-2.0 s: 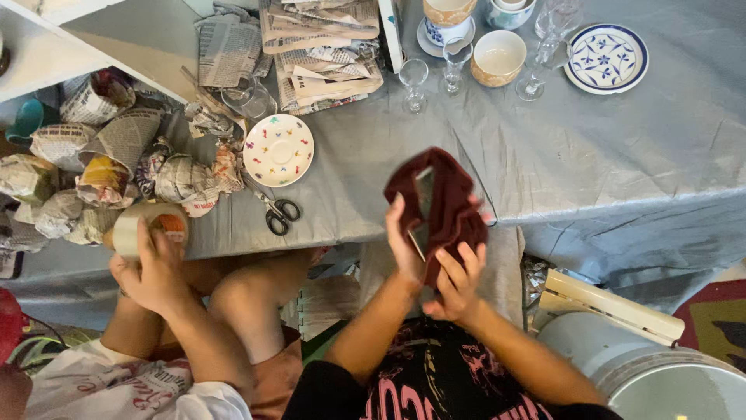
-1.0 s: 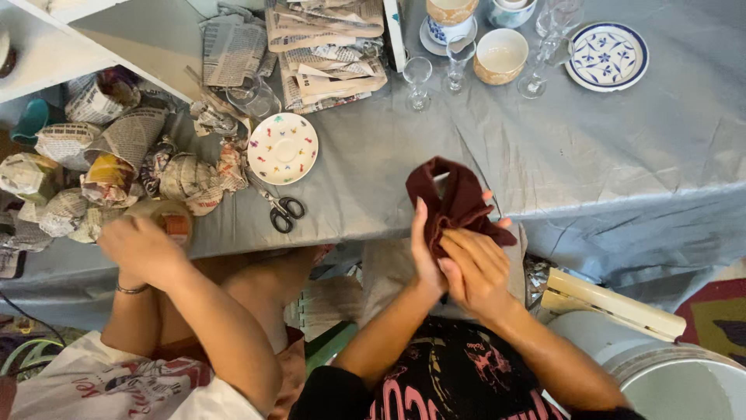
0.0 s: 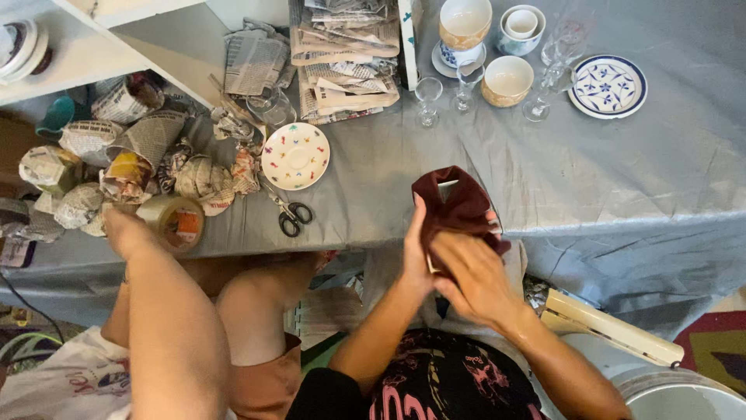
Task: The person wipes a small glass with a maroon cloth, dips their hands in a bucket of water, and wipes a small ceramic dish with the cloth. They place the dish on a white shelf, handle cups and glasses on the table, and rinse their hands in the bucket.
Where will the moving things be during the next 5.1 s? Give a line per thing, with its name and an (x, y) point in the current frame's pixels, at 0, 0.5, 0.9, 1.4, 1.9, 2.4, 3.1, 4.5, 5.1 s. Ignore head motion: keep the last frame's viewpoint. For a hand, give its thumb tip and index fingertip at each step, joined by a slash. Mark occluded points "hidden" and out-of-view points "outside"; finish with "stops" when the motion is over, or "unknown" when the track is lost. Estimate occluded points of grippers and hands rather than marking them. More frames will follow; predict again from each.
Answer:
maroon cloth: (457, 210) (460, 238) (474, 245) (492, 230) (514, 230) (509, 232) (516, 209) (445, 233) (429, 235)
green rectangular divided dish: (443, 216) (454, 219) (484, 216) (497, 237) (531, 233) (506, 226) (540, 208) (484, 223) (444, 218)
left hand: (414, 195)/(473, 199) (439, 206)/(447, 201) (473, 218)/(460, 201) (522, 280)/(494, 215) (525, 275)/(503, 235) (497, 221)/(487, 203) (515, 249)/(518, 227) (452, 250)/(453, 236) (409, 224)/(435, 217)
right hand: (440, 279)/(445, 246) (474, 249)/(489, 209) (497, 229)/(502, 183) (523, 211)/(516, 175) (557, 205)/(524, 185) (566, 216)/(514, 177) (523, 222)/(513, 197) (504, 206)/(481, 178) (504, 215)/(515, 210)

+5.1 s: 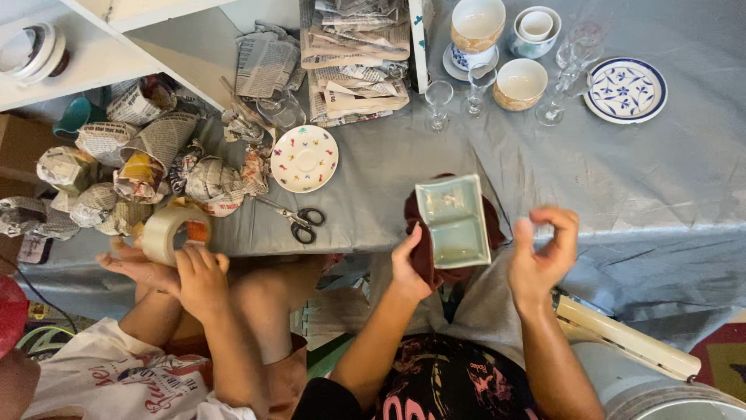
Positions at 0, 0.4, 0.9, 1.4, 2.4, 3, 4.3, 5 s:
maroon cloth: (437, 239) (425, 232) (436, 225) (417, 208) (413, 205) (392, 204) stops
green rectangular divided dish: (452, 222) (446, 218) (447, 223) (454, 226) (469, 223) (384, 86) outside outside
left hand: (417, 227)/(443, 220) (424, 243)/(443, 231) (433, 244)/(441, 227) (435, 212)/(431, 199) (405, 171)/(409, 180) (369, 152)/(372, 141) (395, 199)/(389, 186) (449, 126)/(416, 83)
right hand: (515, 220)/(525, 215) (463, 254)/(459, 274) (469, 251)/(461, 269) (472, 256)/(476, 244) (496, 234)/(495, 227) (412, 127)/(403, 112) (246, 64)/(263, 95) (496, 113)/(511, 79)

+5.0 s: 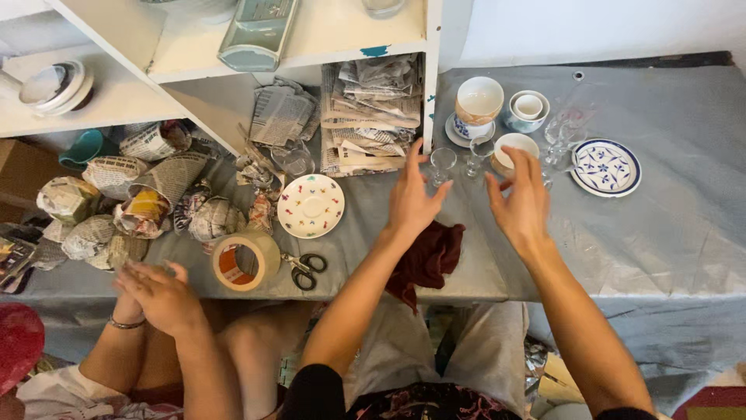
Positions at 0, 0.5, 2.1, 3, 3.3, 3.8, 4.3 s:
maroon cloth: (428, 259) (428, 259) (428, 259) (428, 259) (428, 259) (428, 259) (545, 323)
green rectangular divided dish: (259, 30) (259, 30) (261, 35) (404, 215) (430, 229) (456, 231) (352, 263)
small clear stemmed glass: (442, 167) (427, 176) (179, 4) outside outside outside outside
small clear stemmed glass: (478, 155) (481, 159) hidden outside stops
left hand: (447, 184)/(418, 143) (439, 180)/(417, 151) outside outside outside (310, 80)/(300, 77) (194, 296)/(200, 250)
right hand: (491, 176)/(506, 148) (467, 160)/(479, 136) (324, 48)/(279, 0) (431, 268)/(429, 245) (455, 280)/(453, 258) (471, 288)/(477, 265) (366, 324)/(371, 302)

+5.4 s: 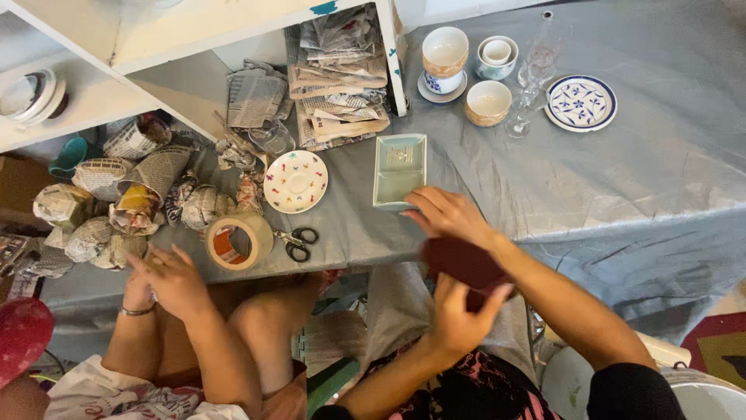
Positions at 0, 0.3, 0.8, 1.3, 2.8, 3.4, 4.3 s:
maroon cloth: (464, 266) (474, 252) (399, 202) (386, 210) stops
green rectangular divided dish: (400, 171) (413, 179) (446, 186) stops
tall clear stemmed glass: (523, 111) (523, 111) (523, 111) (526, 90) outside outside outside
tall clear stemmed glass: (528, 84) (528, 84) (528, 84) (546, 83) outside outside outside
left hand: (497, 288)/(484, 264) (460, 268)/(460, 239) (417, 218)/(412, 185) (538, 123)/(538, 109) outside outside (442, 121)/(445, 108)
right hand: (406, 215)/(409, 198) (432, 224)/(428, 201) (506, 164)/(512, 144) (544, 100)/(545, 89) outside outside (504, 108)/(506, 96)

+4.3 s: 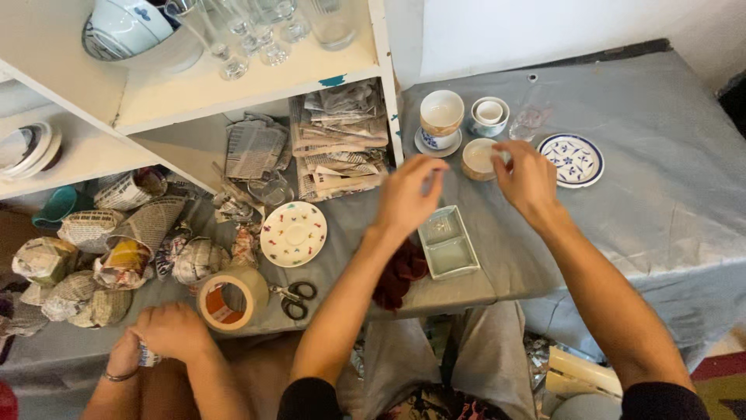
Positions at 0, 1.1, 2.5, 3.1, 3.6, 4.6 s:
tan patterned cup: (480, 160) (486, 180) (480, 183) (480, 183) (480, 183) (257, 161)
nested blue and white cups: (488, 117) (496, 120) (493, 138) stops
small bundle of folded grey newspaper: (256, 147) (256, 147) (269, 143) (239, 122) (341, 104) (339, 108)
left hand: (439, 174)/(442, 162) (487, 202)/(483, 186) (272, 145)/(233, 137) (203, 89)/(219, 80) (325, 70)/(313, 60) (353, 270)/(346, 263)
right hand: (496, 159)/(497, 148) (482, 134)/(498, 129) (426, 279)/(425, 267) (428, 294)/(424, 284) (465, 227)/(468, 218) (261, 184)/(278, 183)

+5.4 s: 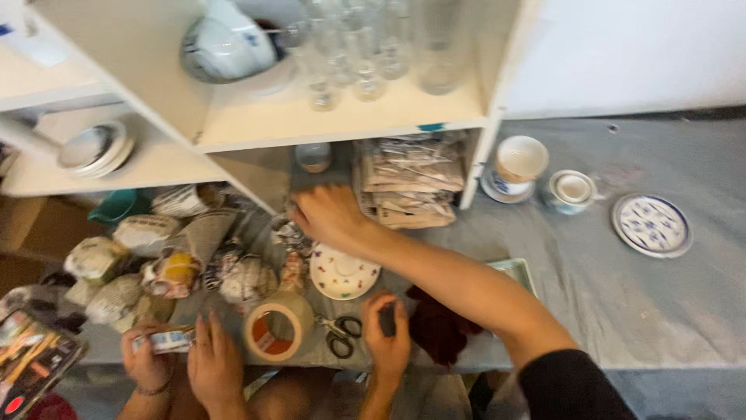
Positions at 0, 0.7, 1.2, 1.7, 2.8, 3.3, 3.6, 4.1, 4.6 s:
stacked tan and blue-white cups: (519, 165) (519, 165) (520, 166) (486, 260) (289, 167) (301, 172) (301, 176) (287, 183) (287, 186)
nested blue and white cups: (569, 191) (569, 191) (562, 186) (562, 233) (335, 157) (333, 163) (332, 167) (330, 174) (330, 174)
left hand: (399, 305)/(393, 298) (534, 201)/(498, 149) (523, 185)/(504, 162) (505, 285)/(467, 254) (319, 180)/(294, 175) (325, 187)/(297, 180) (321, 191)/(291, 179) (303, 188)/(275, 184) (558, 233)/(533, 198)
right hand: (303, 214)/(310, 207) (537, 207)/(561, 186) (533, 201)/(557, 188) (542, 255)/(567, 239) (336, 184)/(329, 160) (329, 180)/(327, 160) (324, 177)/(330, 167) (528, 244)/(532, 239) (608, 245)/(617, 239)

